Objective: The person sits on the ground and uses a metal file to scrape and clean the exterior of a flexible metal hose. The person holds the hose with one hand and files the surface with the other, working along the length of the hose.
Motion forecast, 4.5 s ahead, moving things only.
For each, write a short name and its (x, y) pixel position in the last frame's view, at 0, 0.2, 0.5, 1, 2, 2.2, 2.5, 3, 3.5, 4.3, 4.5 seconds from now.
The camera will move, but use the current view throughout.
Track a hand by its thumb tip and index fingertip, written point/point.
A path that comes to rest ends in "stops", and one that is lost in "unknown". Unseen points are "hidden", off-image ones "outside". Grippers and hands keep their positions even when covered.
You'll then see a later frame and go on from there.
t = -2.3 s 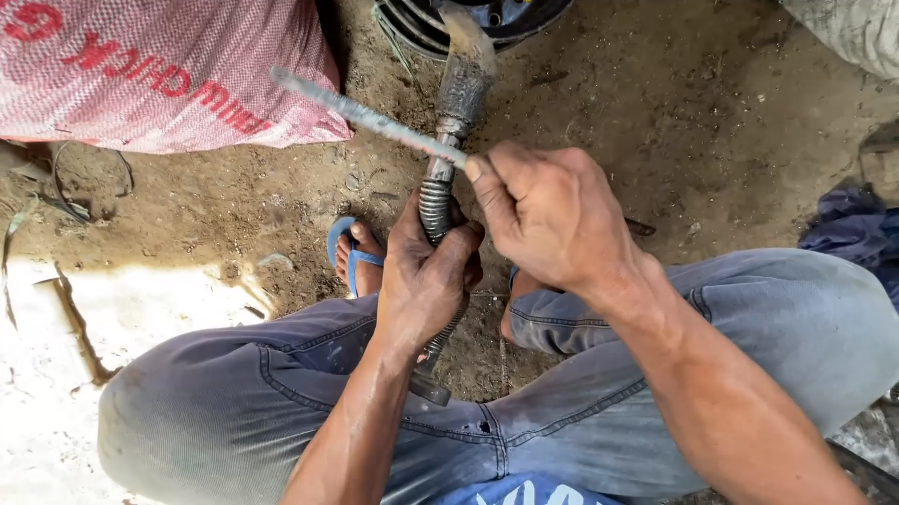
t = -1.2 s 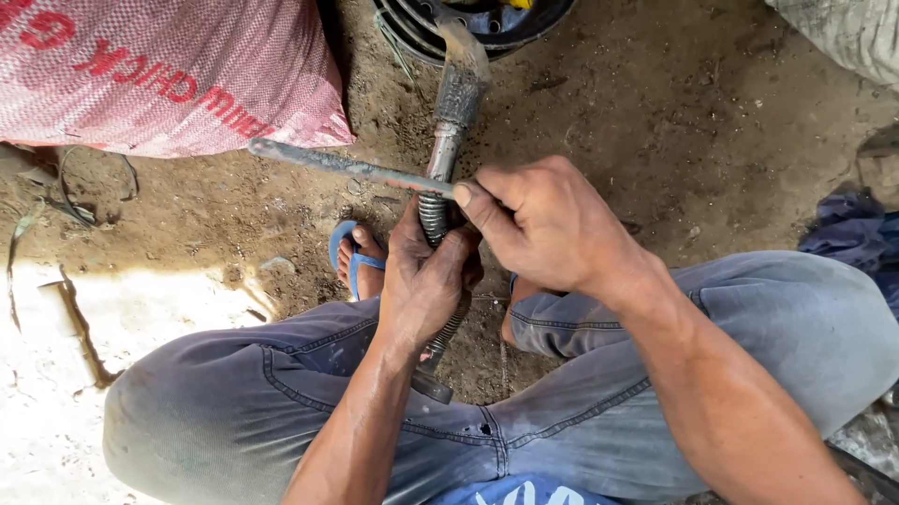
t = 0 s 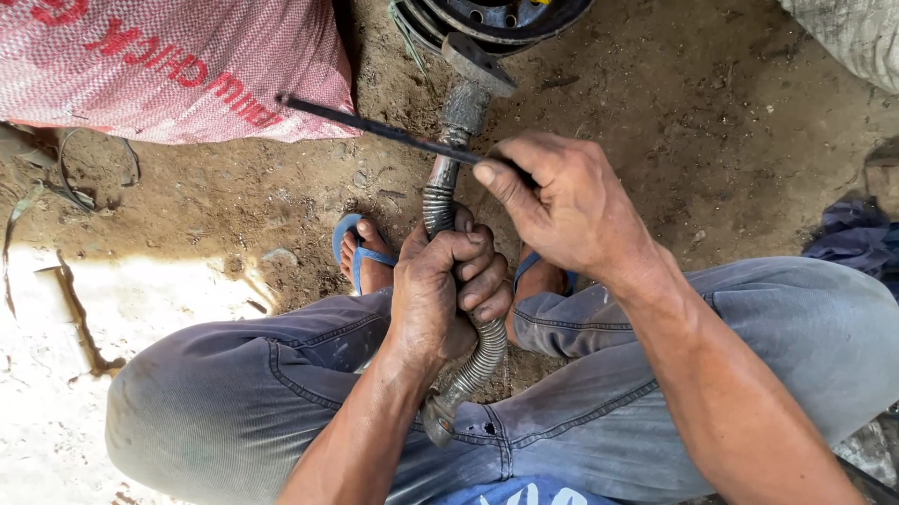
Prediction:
thin flat metal file blade: (464, 156) (451, 187) (451, 189) (497, 109) (466, 145) (477, 140) (470, 132) (475, 141) (465, 160) (484, 140) (484, 139)
right hand: (492, 159)/(494, 183) (473, 187)/(477, 211) (468, 193)/(475, 214) (513, 138)/(529, 139) (492, 170)/(498, 139) (499, 166)/(506, 117) (519, 163)/(494, 122) (506, 159)/(500, 135) (486, 172)/(484, 138) (515, 161)/(513, 146) (517, 157)/(511, 123)

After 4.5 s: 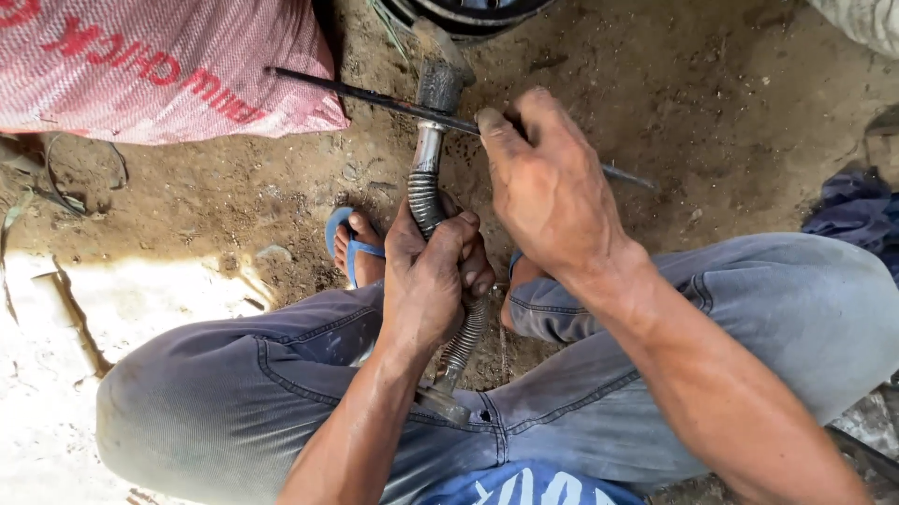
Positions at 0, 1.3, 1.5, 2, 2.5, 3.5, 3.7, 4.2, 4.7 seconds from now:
thin flat metal file blade: (462, 125) (460, 123) (459, 123) (461, 152) (455, 150) (459, 125) (444, 150) (458, 132) (463, 138)
left hand: (472, 221)/(444, 230) (464, 227)/(445, 220) (473, 235)/(451, 224) (473, 232)/(451, 226) (473, 229)/(443, 235) (470, 224)/(449, 223) (465, 230)/(446, 226) (436, 230)/(435, 223) (457, 200)/(453, 229)
right hand: (498, 142)/(490, 107) (484, 138)/(479, 122) (482, 137)/(481, 135) (484, 166)/(487, 168) (476, 165)/(475, 171) (480, 141)/(488, 151) (473, 165)/(473, 165) (478, 149)/(476, 135) (483, 148)/(496, 155)

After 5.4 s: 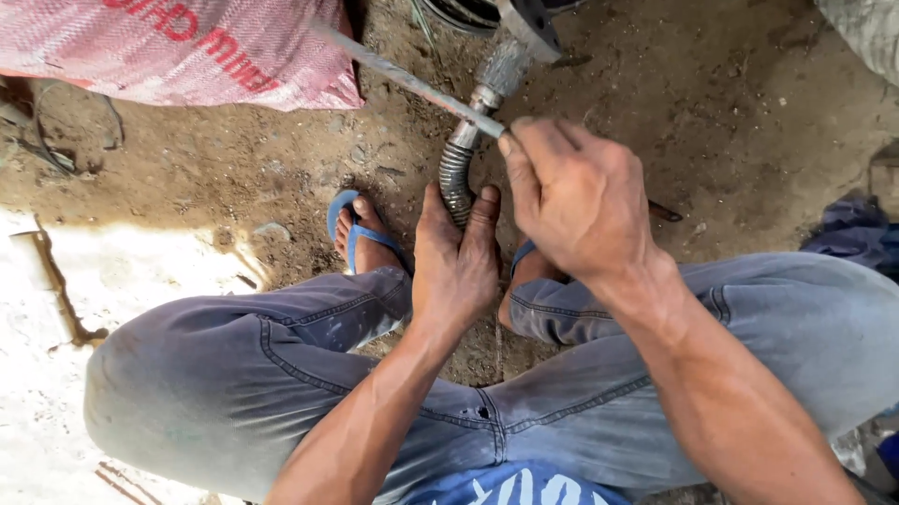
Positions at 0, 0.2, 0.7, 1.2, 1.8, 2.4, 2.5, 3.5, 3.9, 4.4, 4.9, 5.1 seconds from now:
thin flat metal file blade: (489, 126) (475, 148) (476, 147) (490, 120) (480, 130) (490, 124) (490, 123) (490, 132) (508, 116) (512, 117) (488, 142) (494, 132)
left hand: (488, 190)/(481, 188) (485, 190)/(479, 192) (490, 196)/(479, 194) (488, 192)/(481, 188) (488, 194)/(484, 195) (489, 193)/(479, 200) (490, 196)/(481, 203) (482, 190)/(466, 184) (484, 191)/(459, 168) (486, 194)/(464, 175) stops
right hand: (506, 146)/(514, 156) (494, 158)/(504, 165) (493, 164)/(499, 166) (508, 138)/(515, 142) (498, 146)/(506, 152) (504, 143)/(512, 149) (509, 145)/(510, 148) (511, 151)/(511, 167) (527, 136)/(529, 153) (527, 132)/(533, 151) (507, 155)/(514, 161) (508, 152)/(518, 163)

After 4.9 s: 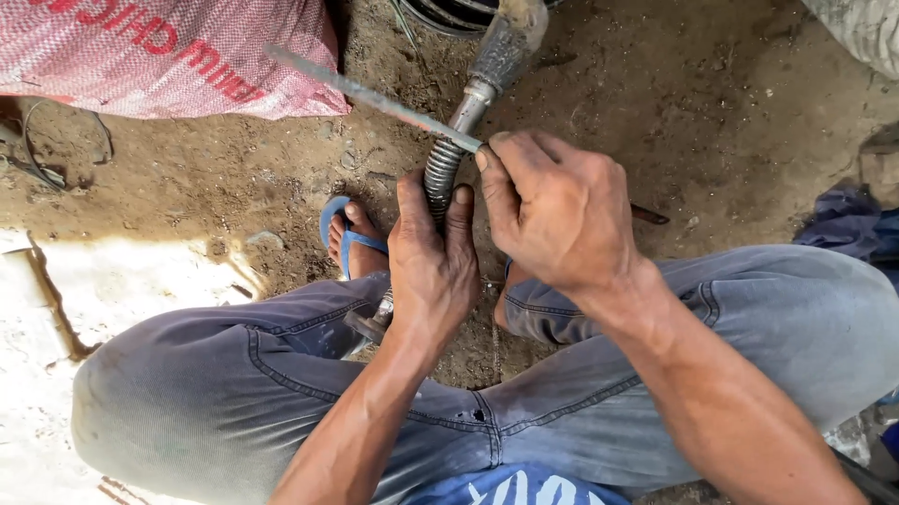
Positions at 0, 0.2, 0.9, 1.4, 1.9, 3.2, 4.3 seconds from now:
thin flat metal file blade: (468, 143) (473, 134) (470, 130) (472, 136) (478, 130) (489, 121) (482, 139)
left hand: (459, 193)/(445, 182) (461, 190)/(448, 184) (461, 192)/(453, 194) (467, 192)/(452, 172) (465, 186)/(440, 164) (459, 186)/(439, 157) (442, 190)/(436, 153)
right hand: (487, 156)/(494, 162) (487, 153)/(498, 164) (483, 148)/(491, 157) (489, 152)/(496, 161) (496, 147)/(507, 155) (506, 137)/(516, 151) (500, 153)/(519, 165)

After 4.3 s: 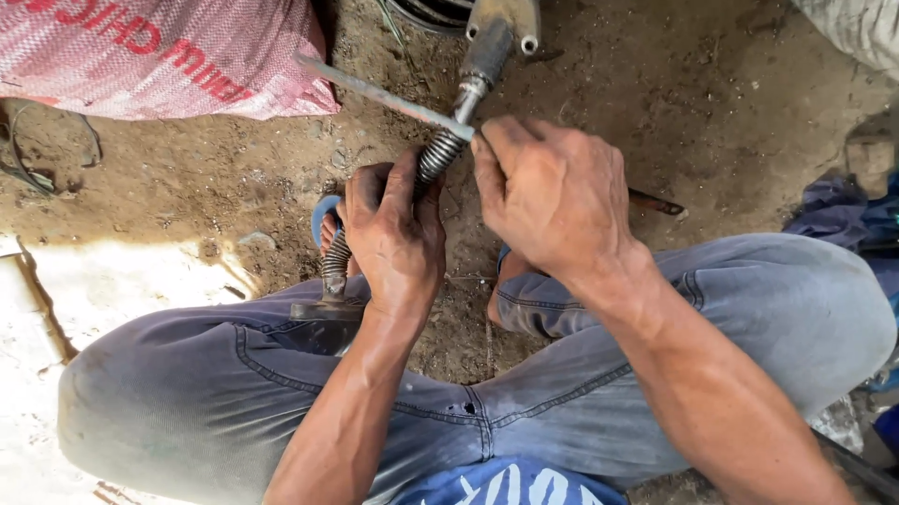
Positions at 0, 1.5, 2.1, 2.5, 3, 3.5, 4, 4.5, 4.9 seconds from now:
corrugated metal hose with flanges: (428, 170) (429, 172) (427, 169) (420, 169) (387, 160) (418, 168) (418, 167) (419, 166) (406, 154)
thin flat metal file blade: (464, 132) (460, 129) (469, 115) (453, 118) (456, 140) (492, 104) (470, 124) (464, 124) (493, 74)
left hand: (427, 184)/(419, 147) (435, 179)/(421, 147) (442, 177)/(417, 147) (441, 170)/(417, 145) (409, 160)/(384, 139) (440, 168)/(419, 143) (439, 171)/(417, 144) (438, 170)/(425, 145) (402, 164)/(420, 177)
right hand: (481, 145)/(501, 158) (477, 147)/(492, 150) (480, 130)/(495, 148) (464, 141)/(468, 110) (478, 162)/(473, 141) (509, 111)/(514, 128) (488, 133)/(495, 134) (481, 136)/(487, 141) (505, 92)/(512, 104)

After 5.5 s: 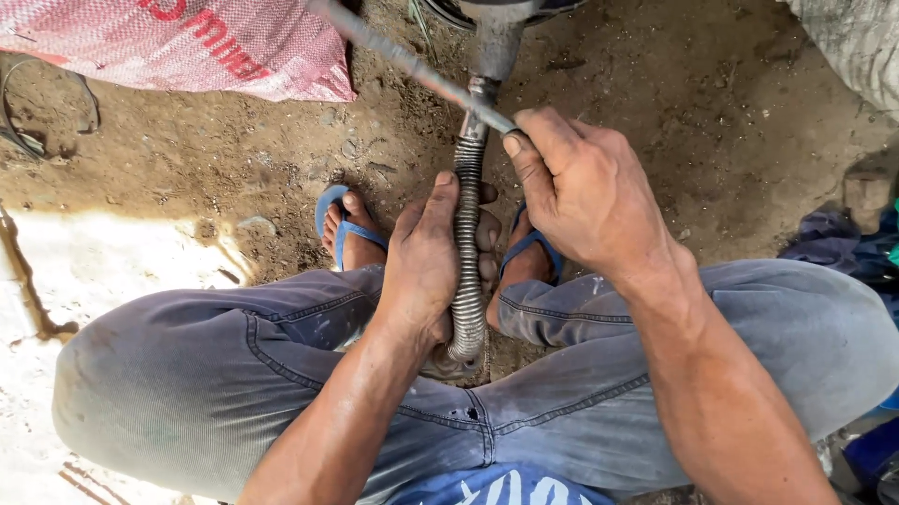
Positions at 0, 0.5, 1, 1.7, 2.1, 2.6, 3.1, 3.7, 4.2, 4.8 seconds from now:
corrugated metal hose with flanges: (468, 189) (458, 182) (458, 178) (460, 170) (457, 163) (457, 165) (458, 165) (464, 178) (469, 182) (457, 190)
thin flat metal file blade: (500, 123) (487, 118) (478, 142) (490, 120) (510, 105) (507, 108) (480, 138) (478, 144) (485, 126) (476, 135)
left hand: (445, 172)/(493, 200) (435, 170)/(475, 204) (445, 175)/(468, 218) (458, 178)/(474, 223) (459, 173)/(470, 215) (461, 175)/(473, 213) (455, 171)/(471, 215) (448, 169)/(479, 222) (449, 173)/(484, 222) (438, 173)/(488, 201)
right hand: (511, 144)/(517, 137) (502, 134)/(508, 139) (500, 146)/(505, 150) (505, 134)/(512, 146) (523, 122)/(527, 124) (520, 120)/(526, 133) (494, 153)/(499, 154) (489, 165)/(490, 179) (497, 144)/(511, 158) (493, 147)/(502, 137)

